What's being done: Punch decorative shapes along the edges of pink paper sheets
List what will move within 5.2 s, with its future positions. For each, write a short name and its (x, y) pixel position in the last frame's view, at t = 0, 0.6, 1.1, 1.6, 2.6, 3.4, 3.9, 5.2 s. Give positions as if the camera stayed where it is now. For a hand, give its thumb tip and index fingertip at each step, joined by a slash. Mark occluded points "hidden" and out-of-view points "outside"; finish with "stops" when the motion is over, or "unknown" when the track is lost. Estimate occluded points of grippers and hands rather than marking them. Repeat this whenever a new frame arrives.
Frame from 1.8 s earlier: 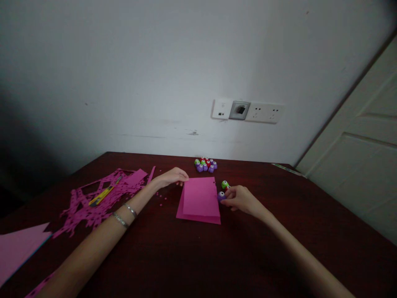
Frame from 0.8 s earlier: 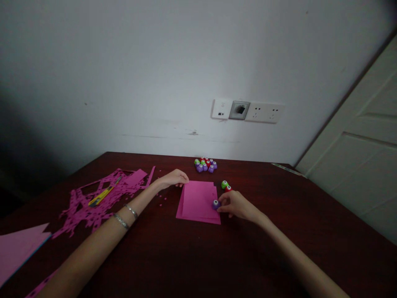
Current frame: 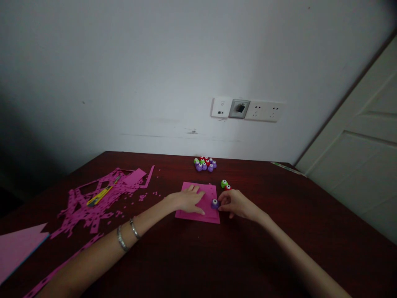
purple craft punch: (215, 204) (215, 203) (215, 204) (216, 205) (215, 204) (215, 207) (215, 205) (225, 199)
left hand: (205, 215)/(205, 193) (206, 216)/(206, 194) (210, 189)/(205, 200) (223, 200)/(209, 212) (217, 202)/(211, 208) (213, 199)/(207, 197) (206, 206)/(204, 197) (207, 205)/(203, 197)
right hand: (219, 209)/(218, 205) (217, 208)/(219, 205) (215, 197)/(225, 219) (214, 200)/(223, 217) (213, 201)/(222, 212) (211, 201)/(222, 213) (214, 200)/(223, 212) (227, 202)/(225, 197)

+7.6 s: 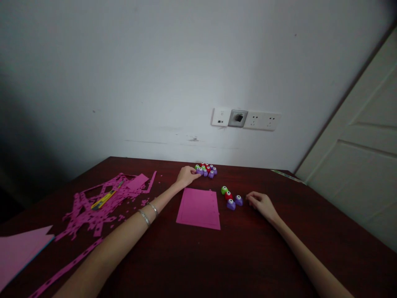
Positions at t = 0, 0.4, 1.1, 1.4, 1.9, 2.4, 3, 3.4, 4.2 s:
purple craft punch: (200, 172) (201, 183) (203, 186) (206, 189) (212, 187) (216, 189) (225, 192) (227, 199) (224, 203)
left hand: (201, 175)/(197, 175) (201, 188)/(198, 186) (202, 191)/(201, 189) (205, 195)/(203, 192) (205, 195)/(214, 190) (204, 201)/(216, 191) (191, 194)/(191, 190) (190, 200)/(187, 190) (189, 192)/(187, 191)
right hand: (248, 197)/(246, 200) (247, 198)/(245, 200) (210, 200)/(209, 188) (208, 197)/(206, 188) (211, 194)/(212, 186) (215, 195)/(216, 186) (226, 199)/(224, 189) (231, 206)/(226, 196) (227, 209)/(223, 203)

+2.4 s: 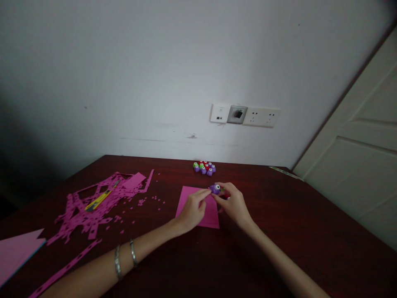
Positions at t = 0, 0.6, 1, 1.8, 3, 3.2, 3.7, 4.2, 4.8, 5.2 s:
pink paper sheet: (199, 207) (199, 207) (199, 207) (199, 204) (197, 198) (196, 199) (198, 201) (199, 200) (199, 204) (199, 206)
purple craft punch: (215, 189) (224, 191) (227, 198) (223, 202) (218, 205) (218, 208) (217, 210) stops
left hand: (203, 201)/(215, 190) (189, 193)/(189, 189) (188, 199)/(185, 189) (187, 191)/(185, 190) (185, 186)/(184, 186) (185, 187)/(184, 187) (186, 188)/(185, 188) (187, 187)/(186, 187) (199, 208)/(201, 188) unknown
right hand: (214, 194)/(215, 185) (225, 198)/(223, 187) (230, 205)/(225, 195) (226, 208)/(222, 202) (221, 211)/(218, 206) (221, 212)/(217, 207) (221, 213)/(216, 208) (222, 214)/(217, 209) (220, 216)/(216, 210) (220, 217)/(217, 211)

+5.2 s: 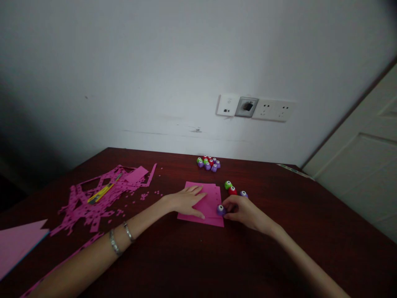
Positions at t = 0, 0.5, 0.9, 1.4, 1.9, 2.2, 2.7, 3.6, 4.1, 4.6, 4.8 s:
right hand: (225, 216)/(222, 209) (223, 210)/(226, 208) (221, 200)/(231, 221) (218, 207)/(228, 222) (221, 210)/(227, 220) (219, 209)/(227, 219) (219, 211)/(227, 221) (217, 208)/(232, 216) (225, 214)/(223, 207) stops

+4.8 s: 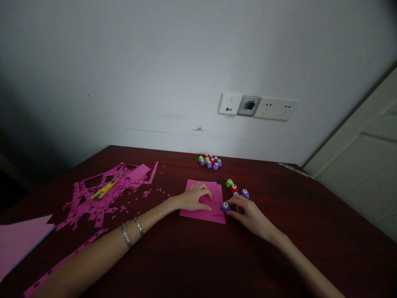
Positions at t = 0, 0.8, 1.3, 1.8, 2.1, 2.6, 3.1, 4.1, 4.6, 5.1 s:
purple craft punch: (226, 207) (240, 209) stops
purple craft punch: (202, 162) (202, 162) (202, 162) (202, 162) (202, 162) (202, 162) (202, 162) (217, 206) (215, 205) (233, 210)
left hand: (212, 212)/(211, 201) (214, 211)/(213, 199) (212, 215)/(209, 192) (213, 212)/(211, 189) (201, 177)/(201, 169) (203, 165)/(199, 162) (204, 164)/(200, 163) (214, 211)/(219, 203) (210, 209)/(218, 203) (198, 188)/(198, 183)
right hand: (228, 211)/(224, 206) (244, 211)/(245, 212) (226, 222)/(228, 225) (227, 221)/(228, 225) (229, 220)/(229, 225) (231, 220)/(229, 225) (230, 220)/(230, 226) (227, 214)/(222, 207) (217, 211)/(218, 211) (232, 215)/(242, 225)

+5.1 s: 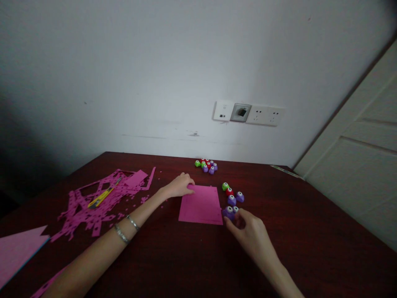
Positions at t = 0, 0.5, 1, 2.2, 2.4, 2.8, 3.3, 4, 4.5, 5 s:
pink paper sheet: (201, 204) (201, 204) (201, 203) (202, 193) (203, 193) (202, 194) (204, 195) (201, 198) (202, 193) (206, 193)
purple craft punch: (228, 213) (224, 214) (225, 214) (227, 211) (226, 211) (226, 212) (226, 212) (217, 214) (223, 211) (228, 207)
left hand: (195, 192)/(195, 187) (193, 195)/(192, 185) (192, 195)/(190, 185) (191, 184)/(188, 184) (191, 184)/(188, 184) (191, 185)/(188, 185) (193, 186)/(190, 186) (190, 188)/(187, 188) (190, 185)/(188, 184) (194, 184)/(191, 182)
right hand: (228, 217)/(237, 226) (225, 221)/(233, 228) (226, 221)/(232, 228) (227, 217)/(235, 225) (227, 216)/(234, 225) (227, 217)/(233, 225) (226, 218)/(233, 226) (218, 219)/(223, 226) (222, 217)/(229, 224) (226, 213)/(236, 224)

